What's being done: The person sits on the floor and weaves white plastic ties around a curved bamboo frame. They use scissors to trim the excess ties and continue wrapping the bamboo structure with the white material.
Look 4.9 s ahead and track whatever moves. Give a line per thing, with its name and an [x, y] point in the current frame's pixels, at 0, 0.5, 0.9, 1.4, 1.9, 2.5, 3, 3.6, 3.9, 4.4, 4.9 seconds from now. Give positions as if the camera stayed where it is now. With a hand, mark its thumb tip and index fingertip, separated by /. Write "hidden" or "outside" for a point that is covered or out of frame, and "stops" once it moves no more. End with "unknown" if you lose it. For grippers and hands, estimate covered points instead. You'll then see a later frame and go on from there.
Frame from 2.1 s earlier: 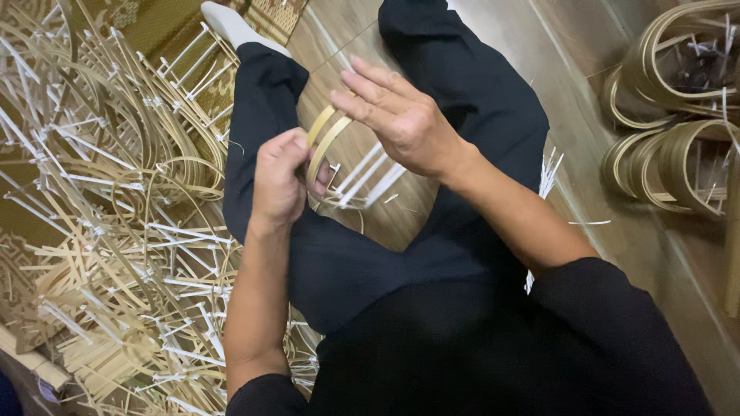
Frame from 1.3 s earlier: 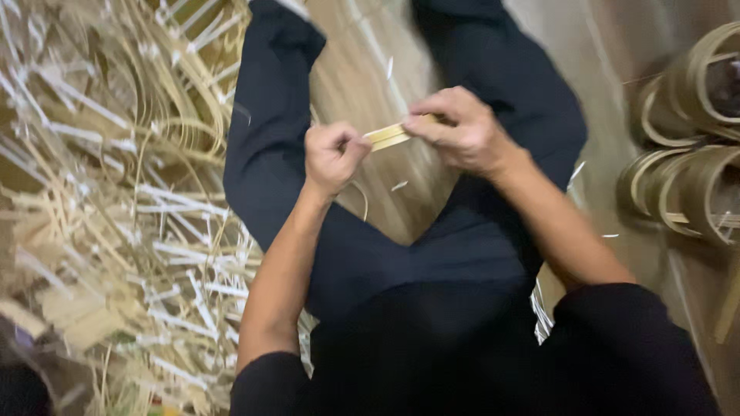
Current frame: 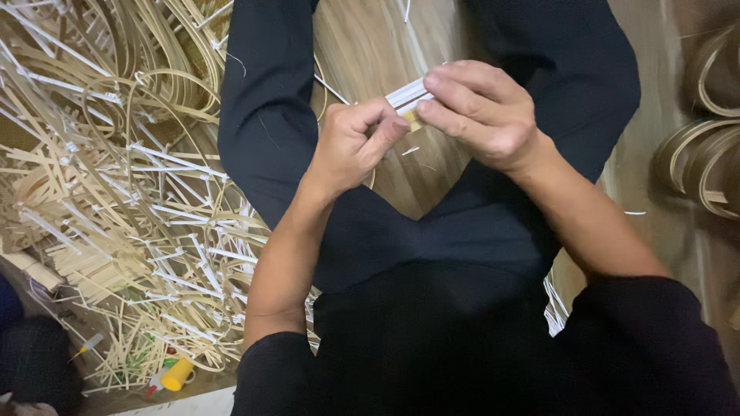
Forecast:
curved bamboo frame with white rungs: [408, 106] [401, 103] [427, 109] [429, 111] [430, 111] [436, 120] [437, 114] [409, 93] [250, 63] [301, 39] [284, 30]
left hand: [407, 121]/[398, 129] [403, 115]/[395, 124] [410, 123]/[397, 133] [416, 129]/[407, 134] [415, 127]/[405, 132] [420, 139]/[420, 146] [425, 121]/[423, 136] [365, 102]/[375, 106] [100, 127]/[133, 143] [182, 149]/[181, 145] [166, 147]/[172, 149]
right hand: [424, 107]/[419, 101] [425, 107]/[414, 102] [450, 130]/[433, 96] [452, 138]/[434, 92] [450, 139]/[427, 99] [449, 147]/[436, 118] [445, 133]/[432, 105] [462, 113]/[459, 60] [659, 68]/[653, 51] [567, 196]/[559, 201] [536, 223]/[560, 220]

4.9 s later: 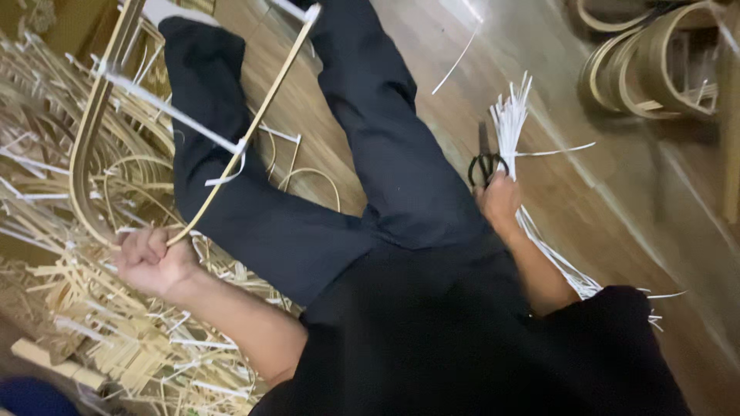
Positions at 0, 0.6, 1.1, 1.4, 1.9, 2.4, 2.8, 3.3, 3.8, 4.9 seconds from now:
curved bamboo frame with white rungs: [179, 116] [201, 108] [151, 116] [119, 135] [157, 145] [222, 193] [221, 197] [214, 187] [212, 222] [217, 266]
black-handled scissors: [486, 161] [490, 157] [480, 143] [472, 175] [480, 178] [480, 178] [480, 178] hidden hidden hidden
single white plastic tie: hidden hidden hidden hidden hidden hidden hidden [537, 85] [342, 208] [355, 293]
left hand: [113, 243]/[116, 243] [138, 241]/[135, 240] [56, 320]/[56, 318] [46, 321]/[64, 315] [102, 290]/[121, 295] [107, 270]/[130, 292] [98, 278]/[138, 292] [99, 264]/[137, 279] [133, 263]/[162, 296] [163, 300]/[190, 308]
right hand: [478, 186]/[497, 175] [485, 176]/[497, 162] [476, 159]/[490, 151] [481, 173]/[479, 175] [513, 169]/[519, 161] [523, 125]/[528, 118] [536, 70]/[547, 54] [555, 34]/[551, 29] [324, 254]/[266, 209] [179, 347]/[158, 338]

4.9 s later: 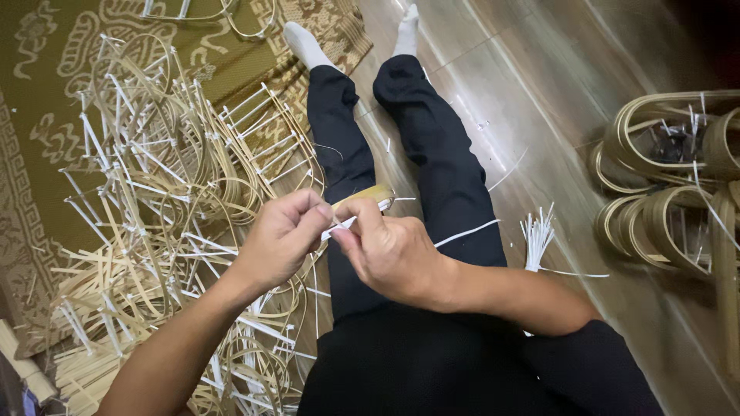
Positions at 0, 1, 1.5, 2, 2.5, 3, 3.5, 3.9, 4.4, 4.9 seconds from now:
curved bamboo frame with white rungs: [362, 205] [346, 214] [348, 215] [334, 220] [334, 220] [332, 220] [336, 195] [372, 215] [336, 174] [349, 184]
single white plastic tie: [449, 239] [337, 222] [340, 224] [344, 220] [346, 228] [335, 227] [323, 210] [307, 174] [296, 154] [277, 133]
left hand: [326, 209]/[327, 229] [323, 200]/[322, 228] [326, 203]/[325, 229] [319, 206]/[319, 229] [310, 209]/[311, 231] [314, 211]/[314, 236] [277, 185]/[284, 213] [309, 203]/[313, 227] [309, 191]/[321, 197] [309, 192]/[320, 205]
right hand: [334, 230]/[341, 208] [355, 241]/[341, 233] [361, 254]/[345, 239] [349, 235]/[346, 211] [342, 241]/[349, 226] [336, 237]/[345, 225] [358, 220]/[351, 211] [302, 151]/[299, 141] [363, 227]/[356, 194] [324, 231]/[308, 228]

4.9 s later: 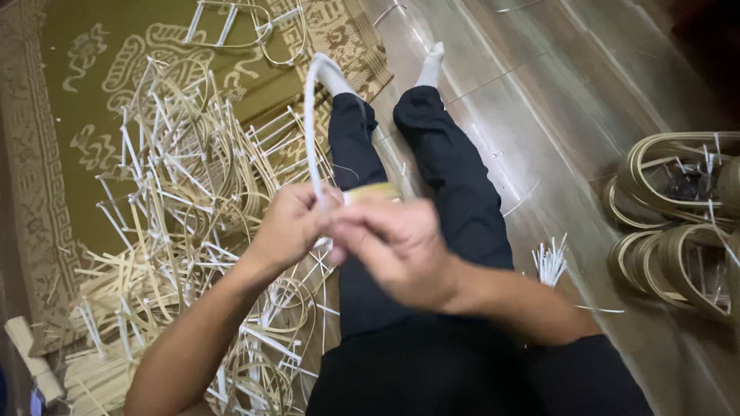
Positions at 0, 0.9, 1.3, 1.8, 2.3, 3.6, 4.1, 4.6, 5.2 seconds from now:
curved bamboo frame with white rungs: [370, 196] [357, 194] [347, 217] [373, 228] [349, 205] [356, 187] [388, 214] [364, 200] [317, 163]
single white plastic tie: [311, 144] [308, 241] [334, 130] [271, 72] [304, 244] [341, 231] [350, 212] [322, 197] [336, 212]
left hand: [333, 201]/[342, 214] [316, 199]/[322, 216] [319, 199]/[325, 217] [343, 219]/[345, 242] [301, 183]/[300, 207] [328, 201]/[334, 211] [345, 224]/[352, 240] [335, 223]/[344, 234] [334, 219]/[334, 217]
right hand: [346, 230]/[332, 226] [331, 258]/[327, 252] [363, 167]/[351, 173] [283, 98]/[273, 97] [332, 269]/[321, 262] [338, 236]/[331, 221] [336, 193]/[329, 200] [343, 250]/[338, 219] [368, 243]/[365, 246]

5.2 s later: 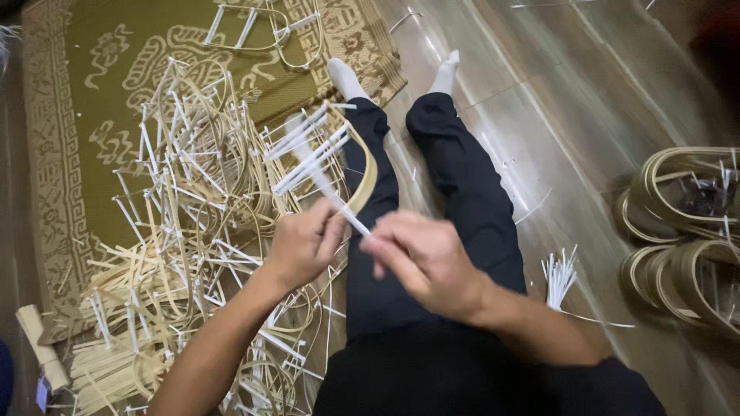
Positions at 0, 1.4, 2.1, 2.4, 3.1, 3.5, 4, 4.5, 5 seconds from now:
curved bamboo frame with white rungs: [330, 165] [364, 207] [366, 217] [340, 179] [367, 205] [342, 196] [370, 216] [360, 218] [356, 215]
single white plastic tie: [347, 215] [360, 258] [317, 208] [343, 209] [282, 280] [383, 269] [384, 299] [350, 186] [330, 175]
left hand: [344, 221]/[344, 219] [332, 223]/[332, 227] [323, 220]/[336, 232] [361, 241]/[364, 241] [320, 204]/[322, 216] [307, 188]/[307, 201] [354, 220]/[351, 230] [348, 217]/[351, 230] [347, 202]/[354, 218]
right hand: [377, 247]/[375, 250] [355, 257]/[350, 263] [357, 254]/[352, 232] [354, 231]/[348, 201] [355, 259]/[350, 253] [403, 304]/[398, 278] [370, 240]/[368, 248] [342, 162]/[342, 165] [392, 238]/[376, 221]

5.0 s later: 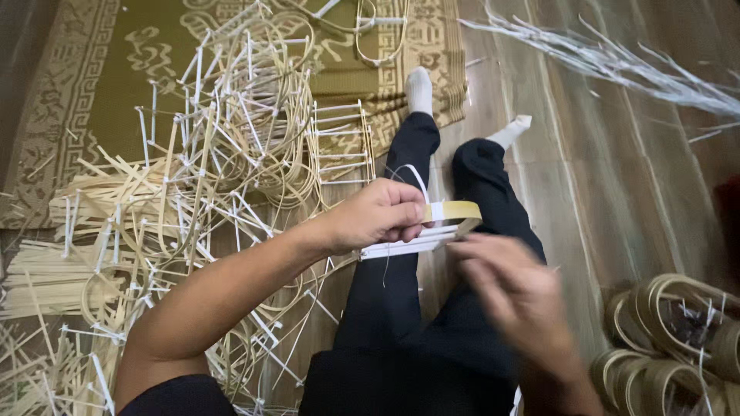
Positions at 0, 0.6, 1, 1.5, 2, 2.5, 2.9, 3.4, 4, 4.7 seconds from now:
single white plastic tie: [416, 179] [440, 215] [410, 254] [406, 287] [413, 295] [420, 188] [428, 193] [453, 238] [364, 239] [368, 265]
left hand: [422, 211]/[421, 228] [422, 208]/[421, 219] [423, 191]/[404, 211] [426, 212]/[414, 220] [423, 212]/[415, 226] [425, 212]/[427, 226] [435, 220]/[432, 238] [418, 198]/[421, 214] [423, 202]/[428, 213] [417, 204]/[437, 197]
right hand: [464, 264]/[457, 243] [438, 266]/[430, 253] [393, 308]/[384, 297] [440, 263]/[445, 234] [417, 222]/[409, 226] [420, 168]/[407, 169] [473, 231]/[468, 209] [460, 229]/[450, 220] [448, 232]/[441, 224] [442, 233]/[438, 224]

